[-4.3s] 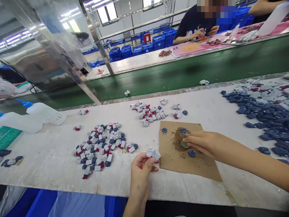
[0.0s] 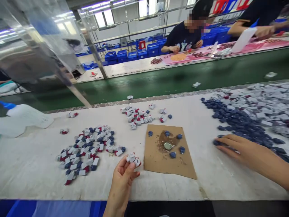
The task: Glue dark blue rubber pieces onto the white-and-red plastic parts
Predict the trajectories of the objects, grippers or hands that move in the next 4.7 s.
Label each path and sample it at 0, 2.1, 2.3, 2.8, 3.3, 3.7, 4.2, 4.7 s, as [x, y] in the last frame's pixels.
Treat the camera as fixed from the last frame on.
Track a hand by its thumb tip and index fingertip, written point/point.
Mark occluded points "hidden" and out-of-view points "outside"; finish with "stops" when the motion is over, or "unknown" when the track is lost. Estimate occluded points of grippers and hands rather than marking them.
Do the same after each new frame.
white-and-red plastic part: [134, 160] [140, 164] [143, 167] [146, 171] [144, 170] [150, 168] [150, 167] [128, 156]
dark blue rubber piece: hidden [164, 147] [157, 163] [156, 171] [154, 172] [153, 182] [152, 177] hidden
left hand: [136, 160]/[134, 155] [144, 165]/[140, 160] [148, 173]/[141, 164] [151, 180]/[144, 169] [148, 173]/[145, 168] [149, 170]/[153, 154] [148, 167]/[157, 159] [124, 161]/[126, 150]

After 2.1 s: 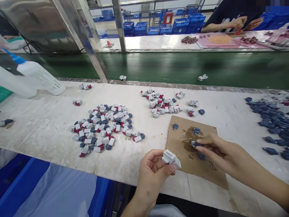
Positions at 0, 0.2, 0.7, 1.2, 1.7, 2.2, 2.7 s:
white-and-red plastic part: [171, 159] [176, 164] [178, 169] [171, 165] [189, 169] [185, 167] [147, 144]
dark blue rubber piece: [197, 145] [197, 164] [191, 172] [182, 169] [195, 188] [187, 179] hidden
left hand: [179, 163]/[169, 154] [187, 174]/[173, 159] [187, 182]/[175, 166] [178, 170]/[171, 163] [180, 168]/[188, 151] [176, 163]/[188, 157] [142, 148]/[145, 137]
right hand: [197, 148]/[198, 149] [198, 168]/[200, 169] [189, 177]/[197, 181] [183, 175]/[184, 175] [217, 150]/[173, 151] [215, 148]/[177, 169] [212, 143]/[184, 142]

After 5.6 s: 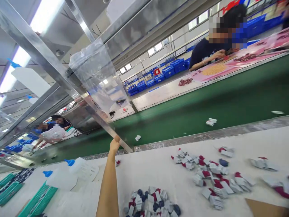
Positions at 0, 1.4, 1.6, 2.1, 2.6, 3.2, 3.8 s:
left hand: [117, 138]/[115, 137] outside/[227, 195] unknown

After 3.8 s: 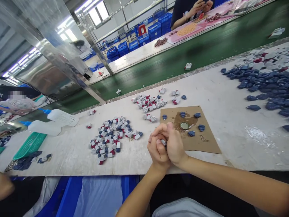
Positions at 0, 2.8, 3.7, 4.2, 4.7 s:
white-and-red plastic part: [163, 142] hidden [140, 140] stops
white-and-red plastic part: [119, 91] [85, 105] [171, 142] [179, 147] [176, 145]
left hand: [159, 138]/[167, 144] [90, 100]/[90, 101] [174, 144]/[167, 140] [182, 155]/[180, 145] [181, 154]/[179, 144]

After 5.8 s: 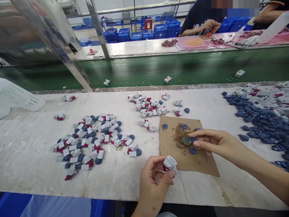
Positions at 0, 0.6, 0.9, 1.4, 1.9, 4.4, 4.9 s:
white-and-red plastic part: [170, 163] [168, 163] [163, 162] [169, 173] [171, 174] hidden hidden
dark blue rubber piece: [192, 139] [187, 139] [184, 139] [182, 171] [179, 171] hidden hidden
white-and-red plastic part: [168, 79] [168, 79] [168, 79] [168, 79] [168, 79] [168, 79] [83, 69]
left hand: [174, 169]/[169, 161] [173, 167]/[165, 159] [170, 165]/[162, 155] [179, 183]/[169, 168] [179, 181]/[167, 171] unknown

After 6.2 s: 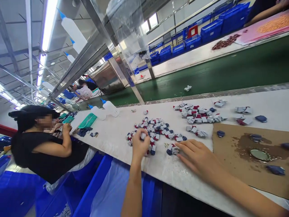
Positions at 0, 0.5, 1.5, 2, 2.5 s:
white-and-red plastic part: [188, 88] [188, 88] [173, 85] [185, 98] [184, 97]
left hand: [145, 134]/[148, 134] [167, 154]/[167, 149] [172, 91]/[168, 89] [185, 100]/[179, 103] [177, 102]/[172, 101]
right hand: [178, 154]/[174, 146] [172, 145]/[168, 146] unknown

